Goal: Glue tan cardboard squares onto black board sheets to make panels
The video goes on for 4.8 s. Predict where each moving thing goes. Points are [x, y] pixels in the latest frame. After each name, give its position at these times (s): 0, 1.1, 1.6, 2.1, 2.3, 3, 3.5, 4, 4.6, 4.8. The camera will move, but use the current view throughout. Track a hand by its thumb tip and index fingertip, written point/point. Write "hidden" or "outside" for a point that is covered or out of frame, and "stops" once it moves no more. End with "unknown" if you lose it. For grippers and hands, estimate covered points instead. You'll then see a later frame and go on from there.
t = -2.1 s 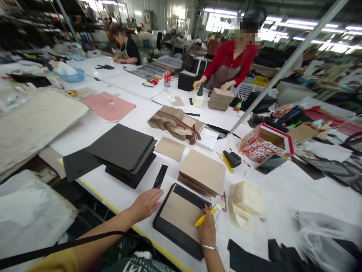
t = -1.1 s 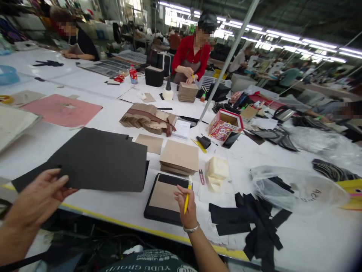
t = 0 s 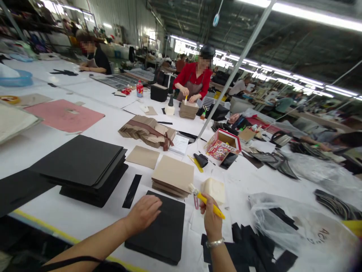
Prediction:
yellow-handled glue brush: [205, 200] [203, 166] [197, 214] [202, 179] [203, 170] [197, 203] [196, 238] [189, 226] [187, 222] [187, 222]
tan cardboard square: [174, 173] [174, 173] [174, 173] [174, 173] [173, 174] [167, 176] [160, 229] [159, 217] stops
left hand: [156, 211]/[162, 204] [180, 204]/[185, 186] [179, 189]/[182, 183] [180, 189]/[179, 186] [179, 189]/[179, 186] [159, 188]/[154, 175] [140, 214]/[139, 218] [143, 205]/[141, 211] stops
right hand: [208, 200]/[201, 195] [202, 162]/[200, 164] [194, 210]/[191, 204] unknown

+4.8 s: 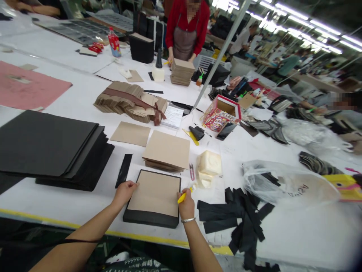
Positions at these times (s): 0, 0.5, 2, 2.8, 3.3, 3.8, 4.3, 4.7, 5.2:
yellow-handled glue brush: [185, 195] [184, 193] [158, 179] [192, 207] [211, 224] [216, 240] [207, 225] [190, 196] [183, 184]
black fabric strip: hidden hidden hidden [222, 219] [222, 219] [223, 223] [181, 243] [161, 195] [161, 177]
left hand: [139, 183]/[136, 190] [140, 183]/[137, 189] [152, 211]/[160, 200] [153, 212]/[162, 200] [155, 213]/[162, 202] [155, 213]/[162, 202] [179, 242]/[180, 233] [149, 189]/[144, 191] [145, 174]/[143, 177]
right hand: [180, 193]/[183, 193] [181, 193]/[183, 191] [157, 173]/[155, 176] unknown

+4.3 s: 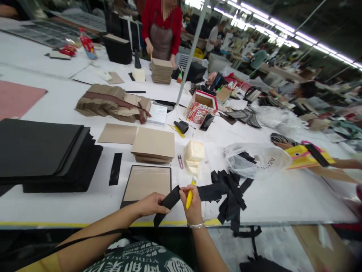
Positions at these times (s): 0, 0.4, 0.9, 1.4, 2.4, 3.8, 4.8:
yellow-handled glue brush: [191, 194] [177, 178] [171, 170] [172, 168] [172, 166] [162, 176] [161, 185]
black fabric strip: [167, 204] [150, 177] [149, 166] [150, 165] [150, 167] stops
black board sheet: [31, 147] [31, 147] [31, 147] [31, 147] [31, 147] [31, 147] [40, 151]
left hand: [169, 210]/[171, 206] [140, 177]/[135, 181] [136, 167]/[133, 170] [135, 166]/[131, 164] [135, 166]/[133, 160] [134, 184]/[131, 168] outside/[0, 170]
right hand: [182, 191]/[185, 190] [171, 175]/[175, 175] [166, 168]/[168, 168] [166, 167]/[168, 167] [167, 169]/[168, 166] [161, 180]/[158, 175] [154, 186]/[156, 180]

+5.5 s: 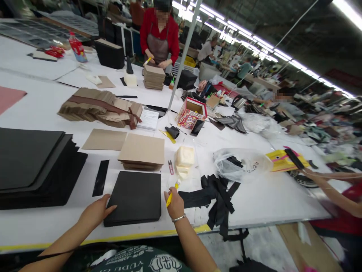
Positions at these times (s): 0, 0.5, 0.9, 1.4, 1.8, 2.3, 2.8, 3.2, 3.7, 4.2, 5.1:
yellow-handled glue brush: [172, 194] [191, 174] [187, 185] [190, 183] [118, 198] [127, 173] [164, 178] [158, 209] [125, 182] [148, 173] [168, 152]
left hand: [116, 203]/[112, 199] [116, 203]/[117, 192] [133, 221]/[141, 207] [132, 220]/[139, 211] [131, 223]/[138, 213] [131, 222]/[137, 212] [130, 221]/[139, 213] [130, 220]/[139, 214] [131, 220]/[138, 212] [132, 208]/[137, 205] [128, 140]/[128, 139]
right hand: [169, 192]/[170, 189] [189, 172]/[186, 174] [185, 184]/[184, 181] [184, 180]/[184, 182] [114, 198]/[113, 200] [124, 173]/[124, 174] [161, 175]/[162, 177] [155, 211]/[152, 208] [122, 184]/[120, 181] [144, 175]/[142, 168] [163, 150]/[166, 149]

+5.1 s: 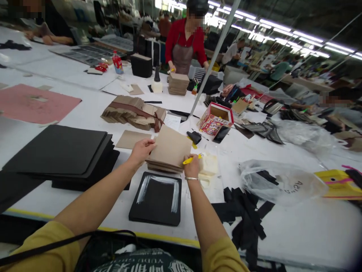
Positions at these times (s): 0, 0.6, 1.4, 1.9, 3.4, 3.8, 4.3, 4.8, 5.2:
yellow-handled glue brush: [191, 159] [185, 197] [183, 192] [184, 190] [186, 188] [173, 194] [168, 186] [176, 184] [196, 202]
tan cardboard square: [169, 147] [158, 197] stops
left hand: [157, 145]/[155, 143] [140, 189]/[138, 195] [140, 187]/[138, 194] [142, 188]/[138, 194] [148, 189]/[149, 178] [156, 201]/[159, 186] [142, 204]/[148, 197] [146, 206]/[152, 202] [147, 207]/[153, 202]
right hand: [186, 157]/[190, 156] [181, 194]/[181, 195] [179, 189]/[180, 189] [180, 190]/[181, 189] [179, 189]/[182, 184] [169, 194]/[169, 190] [169, 183]/[166, 183] [173, 179]/[173, 182] [194, 200]/[193, 195]

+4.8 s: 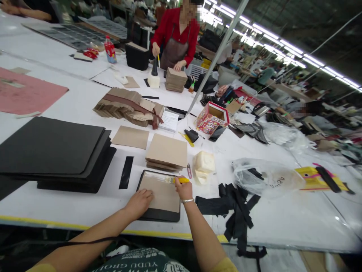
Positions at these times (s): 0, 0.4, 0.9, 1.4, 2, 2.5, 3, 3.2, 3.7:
yellow-handled glue brush: [178, 181] [198, 198] [205, 213] [209, 217] [194, 202] [189, 190] [183, 182] [184, 181] [184, 179]
black fabric strip: [213, 204] [213, 204] [213, 204] [211, 207] [171, 209] [166, 185] [162, 176] stops
left hand: [148, 204]/[153, 199] [149, 204]/[154, 199] [150, 204]/[154, 198] [147, 206]/[155, 198] [177, 208]/[174, 211] [152, 184]/[148, 188] [148, 174]/[145, 179] stops
right hand: [175, 177]/[175, 179] [197, 196]/[194, 191] [204, 218]/[201, 213] [207, 220]/[203, 217] [184, 201]/[189, 198] [185, 186]/[186, 187] [178, 179]/[180, 179] stops

